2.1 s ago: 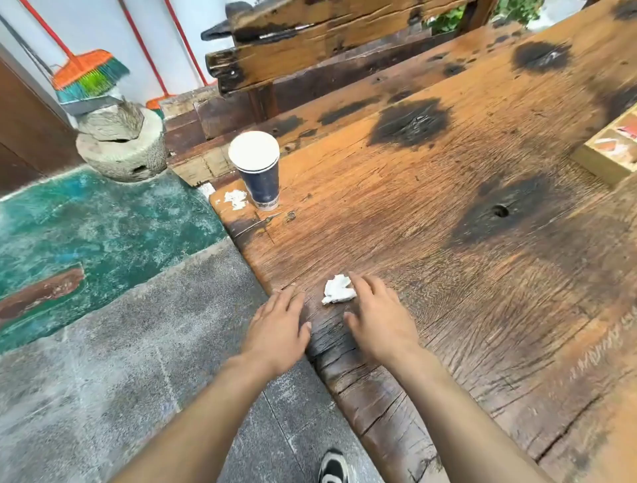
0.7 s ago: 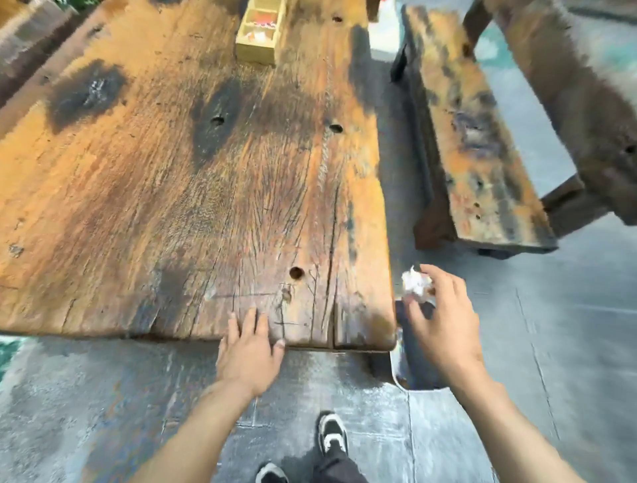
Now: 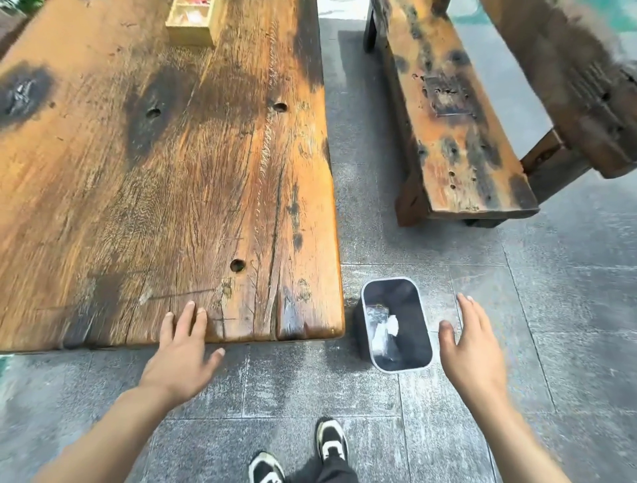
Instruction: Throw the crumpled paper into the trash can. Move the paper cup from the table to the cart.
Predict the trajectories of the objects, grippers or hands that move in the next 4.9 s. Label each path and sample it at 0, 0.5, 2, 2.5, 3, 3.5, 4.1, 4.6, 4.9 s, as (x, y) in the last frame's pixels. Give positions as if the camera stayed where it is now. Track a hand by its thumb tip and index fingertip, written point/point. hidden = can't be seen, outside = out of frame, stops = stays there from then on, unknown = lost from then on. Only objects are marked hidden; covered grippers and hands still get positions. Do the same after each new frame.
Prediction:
left hand: (223, 345)/(200, 305) (201, 336)/(179, 305) outside outside outside outside unknown
right hand: (445, 323)/(459, 297) (288, 310)/(283, 290) outside outside outside outside unknown

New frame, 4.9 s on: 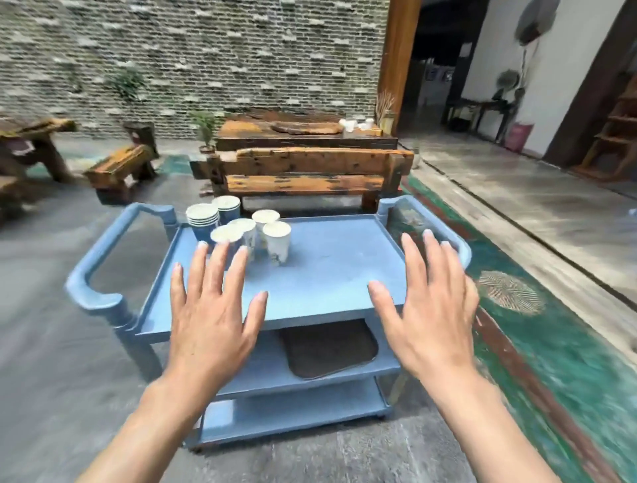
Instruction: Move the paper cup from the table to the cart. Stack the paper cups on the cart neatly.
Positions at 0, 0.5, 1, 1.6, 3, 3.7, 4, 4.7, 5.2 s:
single blue paper cup: (228, 242) (228, 242) (228, 242) (228, 242) (222, 246) (171, 240) (147, 206) (193, 189) (199, 216)
white printed paper cup: (278, 241) (278, 241) (278, 241) (278, 241) (245, 187) (235, 227) (233, 230) (272, 235) (284, 232)
white printed paper cup: (244, 235) (244, 235) (244, 235) (244, 235) (244, 235) (244, 235) (234, 244) (270, 250) (281, 246)
left hand: (258, 295)/(237, 258) (174, 252)/(149, 222) (204, 224)/(182, 198) (235, 239)/(207, 216) (229, 249)/(205, 226) (185, 242)/(156, 223) (164, 208)/(128, 189) (203, 192)/(179, 171) (208, 222)/(189, 203)
right hand: (376, 283)/(406, 240) (261, 219)/(279, 188) (253, 192)/(266, 171) (265, 237)/(287, 208) (232, 189)/(255, 166) (223, 232)/(242, 210) (221, 237)/(241, 212) (258, 239)/(281, 219) (269, 237)/(294, 215)

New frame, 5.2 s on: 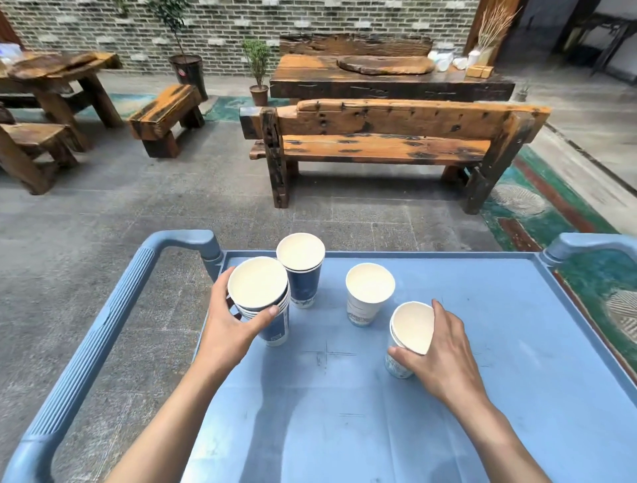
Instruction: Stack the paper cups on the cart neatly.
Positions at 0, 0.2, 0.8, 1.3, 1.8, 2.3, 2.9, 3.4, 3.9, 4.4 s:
single blue paper cup: (259, 287) (260, 286) (262, 286) (261, 285) (264, 282) (201, 195) (297, 198) (300, 237) (280, 231) (227, 234)
stack of four blue paper cups: (267, 317) (266, 312) (264, 311) (265, 313) (268, 311) (231, 233) (304, 227) (302, 258) (281, 254) (231, 256)
stack of two blue paper cups: (302, 268) (302, 268) (302, 268) (302, 268) (302, 268) (302, 268) (302, 268) (305, 278) (286, 278) (237, 278)
white printed paper cup: (412, 331) (412, 331) (418, 335) (418, 335) (410, 352) (406, 355) (408, 351) (407, 349) (385, 299) (313, 268)
white printed paper cup: (403, 357) (402, 357) (404, 355) (404, 355) (399, 364) (397, 367) (398, 362) (396, 361) (373, 312) (309, 287)
white printed paper cup: (368, 293) (368, 293) (359, 291) (482, 275) (422, 336) (411, 336) (413, 330) (412, 328) (390, 279) (313, 250)
left hand: (275, 313)/(241, 269) (278, 318)/(244, 273) (282, 333)/(238, 290) (285, 332)/(248, 288) (287, 321)/(252, 277) (238, 238)/(191, 197) (318, 235)/(284, 199) (318, 278)/(285, 238) (298, 275)/(271, 246) (249, 275)/(222, 249)
right hand: (389, 350)/(435, 298) (385, 346)/(432, 285) (346, 303)/(368, 250) (469, 293)/(522, 221) (401, 361)/(438, 301) (398, 366)/(434, 310) (397, 361)/(440, 305) (394, 357)/(439, 306) (372, 307)/(411, 260) (303, 276)/(333, 233)

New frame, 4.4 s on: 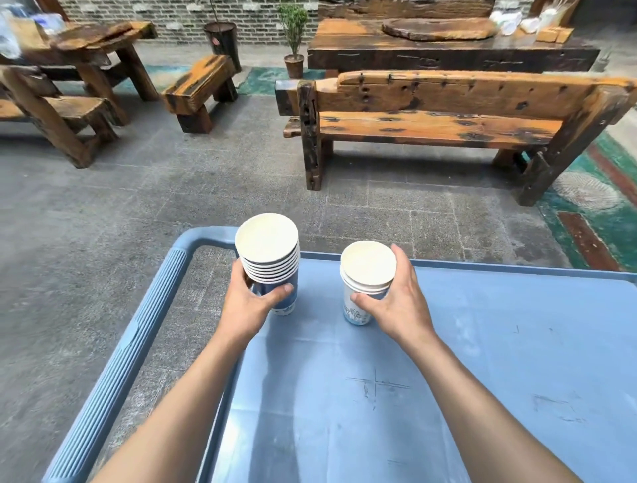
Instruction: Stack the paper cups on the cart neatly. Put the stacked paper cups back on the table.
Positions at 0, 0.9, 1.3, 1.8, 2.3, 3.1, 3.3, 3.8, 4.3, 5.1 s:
single blue paper cup: (267, 239) (264, 239) (266, 250) (464, 319) outside hidden hidden hidden hidden hidden
stack of four blue paper cups: (271, 268) (269, 269) (270, 281) (435, 356) outside hidden hidden hidden hidden hidden
stack of two blue paper cups: (277, 292) (276, 290) (277, 304) (416, 368) outside hidden hidden hidden hidden hidden
white printed paper cup: (365, 285) (358, 290) (368, 295) (549, 388) outside hidden hidden hidden hidden hidden
white printed paper cup: (359, 306) (354, 302) (360, 310) (523, 395) outside hidden hidden hidden hidden hidden
white printed paper cup: (368, 265) (350, 264) (364, 272) outside hidden hidden hidden hidden hidden hidden
left hand: (290, 289)/(261, 255) (293, 302)/(269, 271) (295, 315)/(273, 280) (437, 383)/(404, 320) outside unknown
right hand: (354, 295)/(392, 244) (336, 309)/(364, 277) (344, 312)/(374, 282) (502, 394)/(543, 356) outside unknown

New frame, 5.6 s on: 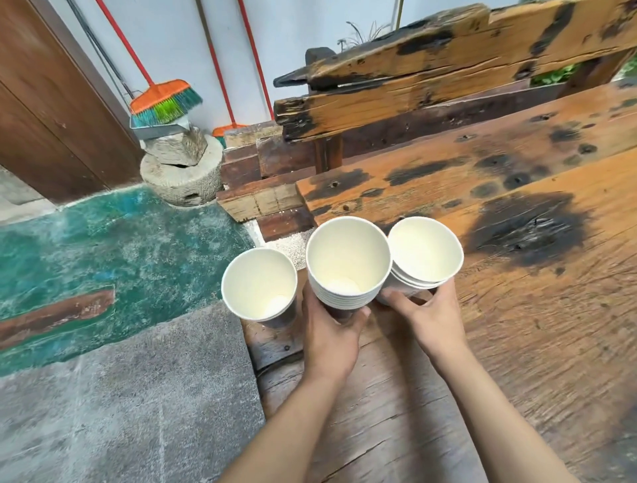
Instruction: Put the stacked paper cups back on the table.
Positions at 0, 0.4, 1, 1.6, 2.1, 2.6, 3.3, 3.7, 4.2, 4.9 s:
blue paper cup (two nested): (262, 288) (262, 288) (262, 288) (262, 288) (257, 276) (374, 91) (355, 229) (356, 228) (352, 233) (358, 227)
single blue paper cup: (348, 257) (345, 238) (351, 234) (350, 238) (350, 238) (350, 238) hidden hidden hidden hidden
stack of four blue paper cups: (345, 300) (343, 280) (348, 276) (339, 269) (339, 269) (339, 269) (339, 269) (339, 269) (339, 269) (345, 267)
stack of two blue paper cups: (343, 312) (341, 296) (345, 293) (335, 291) stops
white printed paper cup: (416, 276) (415, 260) (419, 254) stops
white printed paper cup: (401, 289) (402, 274) (407, 270) (401, 270) stops
white printed paper cup: (425, 251) (422, 235) (427, 229) (423, 233) stops
left hand: (371, 308)/(324, 271) (367, 293)/(316, 265) (373, 299)/(318, 270) (271, 366)/(259, 338) (250, 395)/(258, 366) (273, 404)/(260, 362) (290, 431)/(258, 363) (285, 431)/(257, 364) stops
right hand: (380, 294)/(417, 258) (382, 280)/(419, 243) (388, 280)/(423, 243) (291, 360)/(311, 307) (218, 317)/(277, 261) (284, 162)/(446, 18) (326, 271)/(390, 209) (326, 255)/(398, 203) (327, 259)/(388, 207) (313, 286)/(362, 246)

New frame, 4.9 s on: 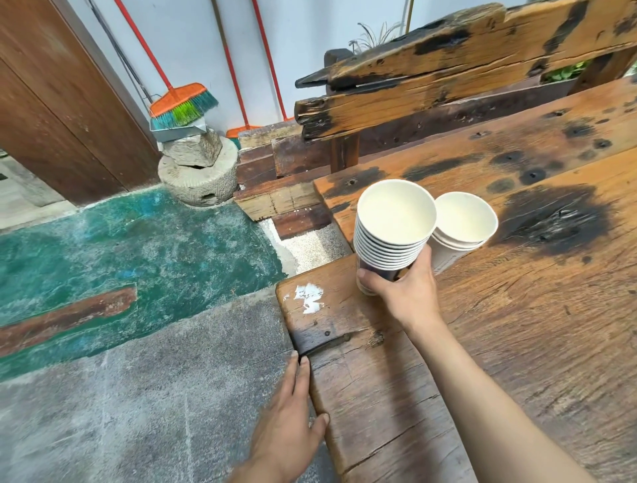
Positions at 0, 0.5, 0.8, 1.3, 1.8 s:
blue paper cup (two nested): (395, 218) (308, 241) (305, 242) (297, 244) (297, 244)
stack of four blue paper cups: (385, 256) (308, 282) (305, 282) stops
stack of two blue paper cups: (376, 277) (311, 296) stops
white printed paper cup: (456, 241) (456, 241) (456, 241) (456, 241) (390, 258)
white printed paper cup: (443, 259) (443, 259) (443, 259) (443, 259) (380, 273)
white printed paper cup: (465, 219) (465, 219) (465, 219) (465, 219) (392, 234)
right hand: (357, 273)/(401, 236) (284, 300)/(319, 249) (291, 308)/(328, 249) (426, 262)/(487, 240) (362, 277)/(393, 241)

